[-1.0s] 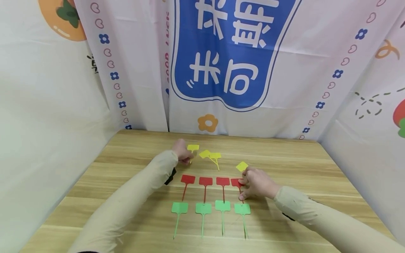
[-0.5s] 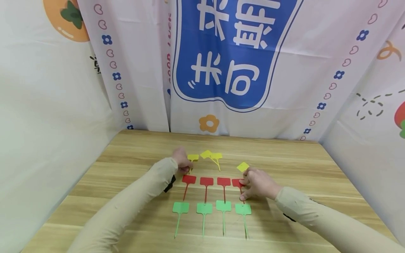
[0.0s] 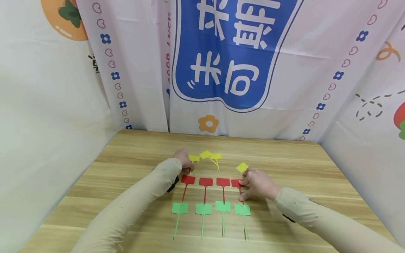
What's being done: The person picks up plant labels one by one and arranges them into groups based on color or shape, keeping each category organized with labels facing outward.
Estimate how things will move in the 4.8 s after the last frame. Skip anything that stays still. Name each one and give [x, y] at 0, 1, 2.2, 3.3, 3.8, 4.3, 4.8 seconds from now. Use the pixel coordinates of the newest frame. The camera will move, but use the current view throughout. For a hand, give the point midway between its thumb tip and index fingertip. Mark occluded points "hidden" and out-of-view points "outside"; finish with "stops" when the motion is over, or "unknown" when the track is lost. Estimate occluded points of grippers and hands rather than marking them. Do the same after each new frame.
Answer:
yellow plant label: [206, 155] [206, 155] hidden [220, 154] stops
yellow plant label: [216, 157] [216, 157] [216, 157] [223, 157] [226, 157] [223, 154] [223, 154]
left hand: [185, 166] [185, 166] [210, 160] [211, 162] stops

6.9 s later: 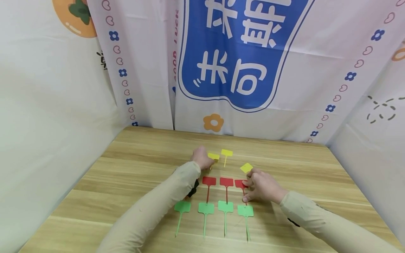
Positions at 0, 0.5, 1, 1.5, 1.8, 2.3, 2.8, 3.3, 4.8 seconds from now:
left hand: [206, 163] [206, 165] [205, 168] [205, 168] [204, 169] [206, 168] [207, 168] [206, 162] [219, 157]

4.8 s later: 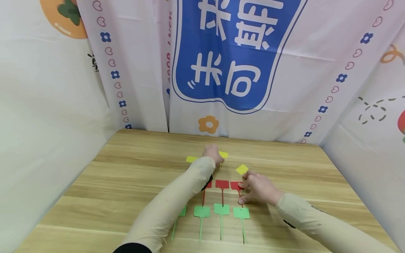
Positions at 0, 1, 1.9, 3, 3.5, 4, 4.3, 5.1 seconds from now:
yellow plant label: [223, 155] [224, 155] [225, 155] [224, 163] stops
left hand: [215, 159] [215, 158] [216, 161] [216, 169] [216, 171] [216, 171] [217, 171] [186, 160]

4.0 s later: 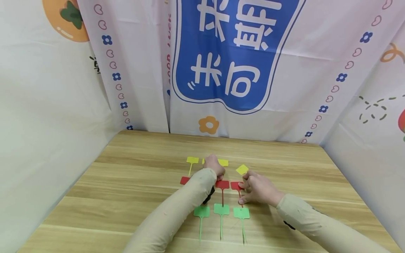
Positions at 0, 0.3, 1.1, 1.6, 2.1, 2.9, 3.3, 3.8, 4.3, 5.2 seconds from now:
left hand: [216, 171] [218, 171] [186, 160] [186, 162] stops
right hand: [234, 195] [234, 195] [234, 193] [233, 190] [236, 180] [255, 183] [253, 185] stops

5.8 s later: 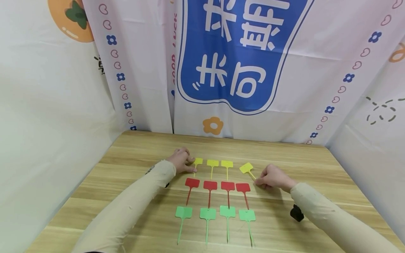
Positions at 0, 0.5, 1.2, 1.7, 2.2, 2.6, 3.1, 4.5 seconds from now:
right hand: [252, 184] [250, 180] [242, 178] [239, 180] [238, 180] [237, 180] [236, 180] [243, 178]

